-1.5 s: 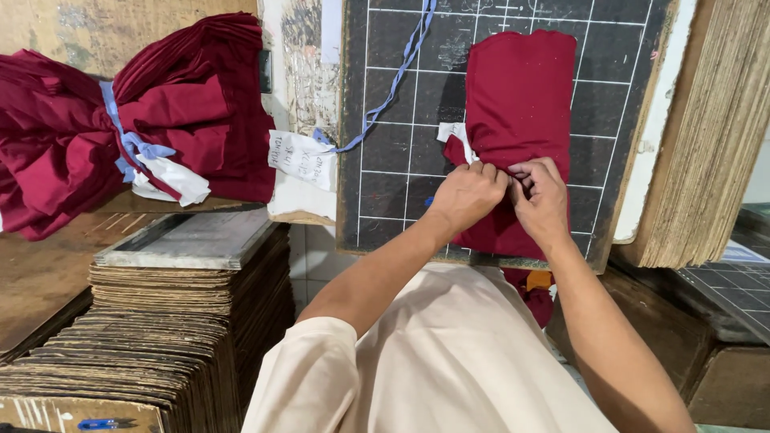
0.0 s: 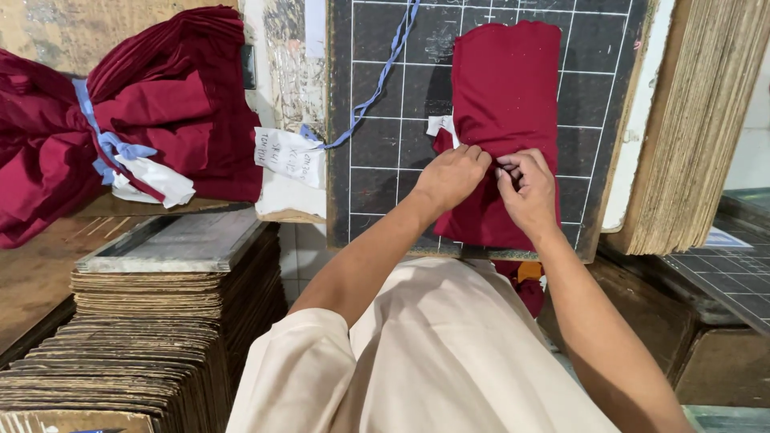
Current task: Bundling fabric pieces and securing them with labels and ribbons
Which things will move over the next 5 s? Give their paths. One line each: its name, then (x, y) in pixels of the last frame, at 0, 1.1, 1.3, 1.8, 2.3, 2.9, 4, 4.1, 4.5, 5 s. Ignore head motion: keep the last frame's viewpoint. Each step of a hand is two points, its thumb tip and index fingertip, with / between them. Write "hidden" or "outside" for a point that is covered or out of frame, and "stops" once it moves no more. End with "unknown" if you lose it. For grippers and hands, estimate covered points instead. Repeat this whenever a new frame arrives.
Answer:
maroon fabric strip with white label: (450, 137) (458, 145) (454, 143) (462, 149) (455, 143) (461, 148) (468, 174) (470, 167) (458, 164) (540, 178)
left hand: (474, 166)/(477, 167) (476, 179)/(483, 170) (475, 177)/(477, 174) (464, 168)/(468, 165) (481, 173)/(479, 177) (480, 181)/(478, 167) (470, 181)/(472, 189) (439, 175)/(436, 187) (406, 168)/(407, 158) (452, 189)/(454, 173)
right hand: (500, 172)/(499, 160) (500, 169)/(502, 159) (498, 170)/(499, 161) (499, 171)/(500, 162) (498, 173)/(497, 161) (498, 174)/(498, 162) (492, 181)/(491, 167) (488, 182)/(488, 170) (472, 190)/(483, 180) (614, 178)/(606, 187)

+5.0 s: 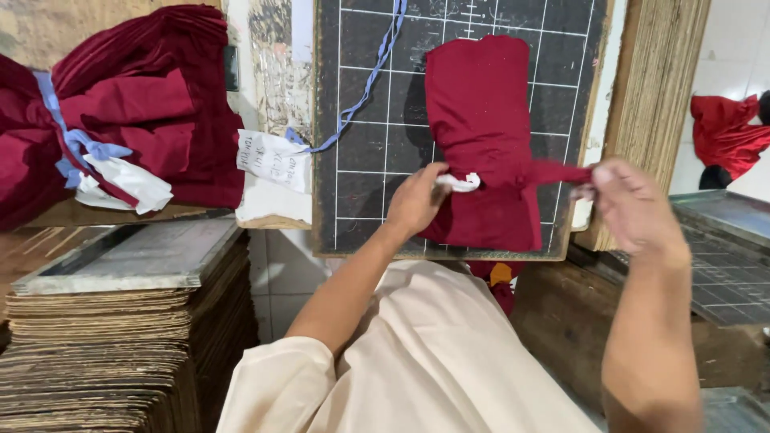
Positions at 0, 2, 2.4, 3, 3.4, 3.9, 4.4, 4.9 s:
blue ribbon with white paper label: (343, 119) (328, 135) (343, 147) (358, 158) (361, 159) (366, 156) (369, 157) (372, 152)
maroon fabric strip with white label: (529, 174) hidden (406, 109) (377, 161) (372, 165) (366, 175) (369, 157) (377, 147)
small folded stack of maroon fabric: (482, 144) (500, 147) stops
left hand: (443, 189)/(444, 173) (321, 172)/(325, 179) (339, 202)/(340, 190) (349, 214)/(352, 196) (351, 212)/(356, 195) (350, 205)/(357, 197) (359, 213)/(361, 203) (367, 194)/(375, 207)

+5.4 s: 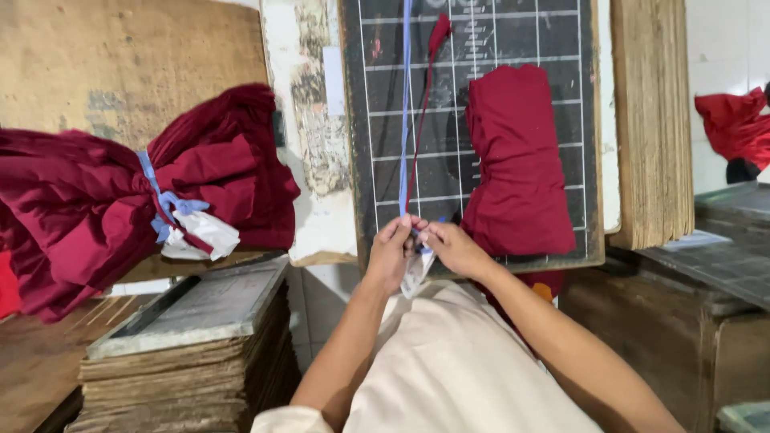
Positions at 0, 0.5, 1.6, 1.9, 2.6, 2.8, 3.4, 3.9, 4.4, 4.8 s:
blue ribbon with white paper label: (404, 180) (429, 184) (559, 233) (538, 219) (512, 185) (509, 187) (504, 202) (482, 191) (470, 202) (464, 199)
maroon fabric strip with white label: (413, 174) (440, 177) (548, 255) (541, 233) (509, 206) (503, 211) (499, 223) (478, 213) (465, 222) (467, 220)
left hand: (410, 215)/(420, 219) (437, 236)/(444, 241) (513, 341)/(516, 350) (518, 278)/(525, 283) (488, 242)/(496, 241) (494, 243)/(499, 240) (491, 251)/(493, 246) (464, 242)/(467, 238) (458, 255)/(465, 254) (450, 250)/(457, 255)
right hand: (421, 234)/(417, 240) (451, 225)/(419, 210) unknown

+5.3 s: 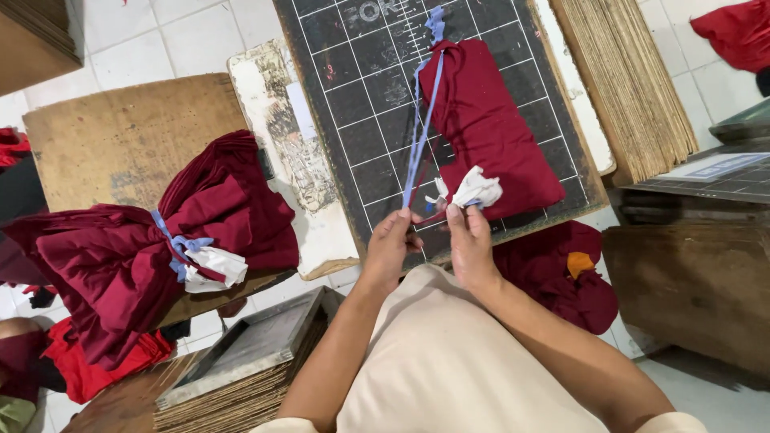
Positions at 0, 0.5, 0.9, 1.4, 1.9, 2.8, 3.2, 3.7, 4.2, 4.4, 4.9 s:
blue ribbon with white paper label: (413, 174) (429, 172) (420, 170) (424, 174) (420, 175) (420, 182) (420, 180) (413, 181) (415, 180) (415, 181) (421, 176)
maroon fabric strip with white label: (431, 210) (404, 192) (401, 201) (398, 210) (399, 208) (409, 221) (403, 219) (395, 229) (401, 228) (404, 233) (399, 226)
left hand: (405, 212)/(417, 221) (415, 226)/(418, 245) (408, 236)/(412, 236) (394, 231)/(401, 234) (420, 236)/(422, 231) (401, 228)/(406, 229) (396, 228)/(403, 224) (388, 221)/(391, 218) (387, 221)/(383, 213) (394, 223)/(398, 222) (399, 234)/(393, 224)
right hand: (451, 200)/(446, 205) (425, 215)/(434, 221) (419, 208)/(424, 220) (416, 212)/(424, 223) (417, 215)/(418, 220) (412, 227)/(411, 219) (400, 232)/(398, 219) (401, 229)/(398, 223) (408, 230)/(410, 211) (407, 236)/(414, 215) (405, 224)/(411, 209)

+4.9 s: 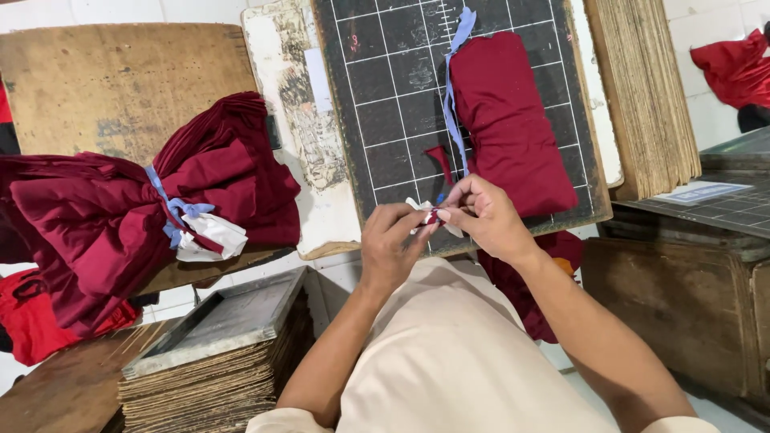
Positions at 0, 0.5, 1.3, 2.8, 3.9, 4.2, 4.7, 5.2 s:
blue ribbon with white paper label: (464, 166) (469, 170) (457, 166) (472, 162) (483, 159) stops
maroon fabric strip with white label: (433, 215) (434, 210) (425, 198) (405, 195) (421, 215) (427, 215) (432, 218) (434, 211)
left hand: (433, 223)/(429, 212) (431, 214)/(429, 207) (423, 202)/(420, 201) (403, 200)/(404, 198) (430, 228)/(427, 194) (438, 220)/(442, 198) (444, 223)/(445, 208) (423, 213)/(426, 209)
right hand: (439, 213)/(446, 199) (441, 217)/(439, 201) (432, 200)/(433, 197) (437, 196)/(443, 188) (455, 210)/(459, 209) (454, 212)/(460, 212) (457, 215)/(469, 219) (448, 213)/(454, 221)

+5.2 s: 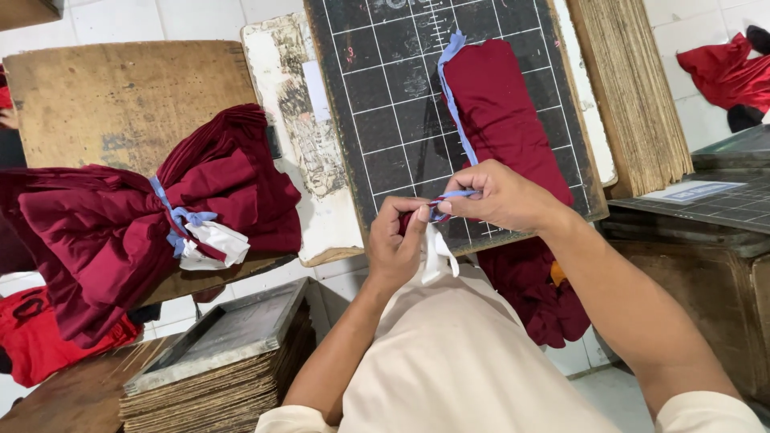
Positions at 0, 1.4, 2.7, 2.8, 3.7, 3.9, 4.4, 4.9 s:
blue ribbon with white paper label: (472, 156) (476, 168) (472, 163) (474, 163) (468, 160) (465, 157) (455, 163) (452, 165)
maroon fabric strip with white label: (431, 207) (436, 217) (444, 222) (444, 222) (440, 221) (437, 222) stops
left hand: (420, 210)/(423, 206) (425, 223)/(425, 216) (439, 231)/(431, 226) (436, 227)/(429, 222) (434, 226)/(427, 223) (432, 225)/(426, 221) (432, 227)/(426, 218) (431, 232)/(421, 211)
right hand: (444, 208)/(450, 215) (446, 206)/(444, 202) (450, 210)/(448, 212) (449, 210)/(446, 211) (449, 222)/(455, 214) (446, 225)/(453, 220) stops

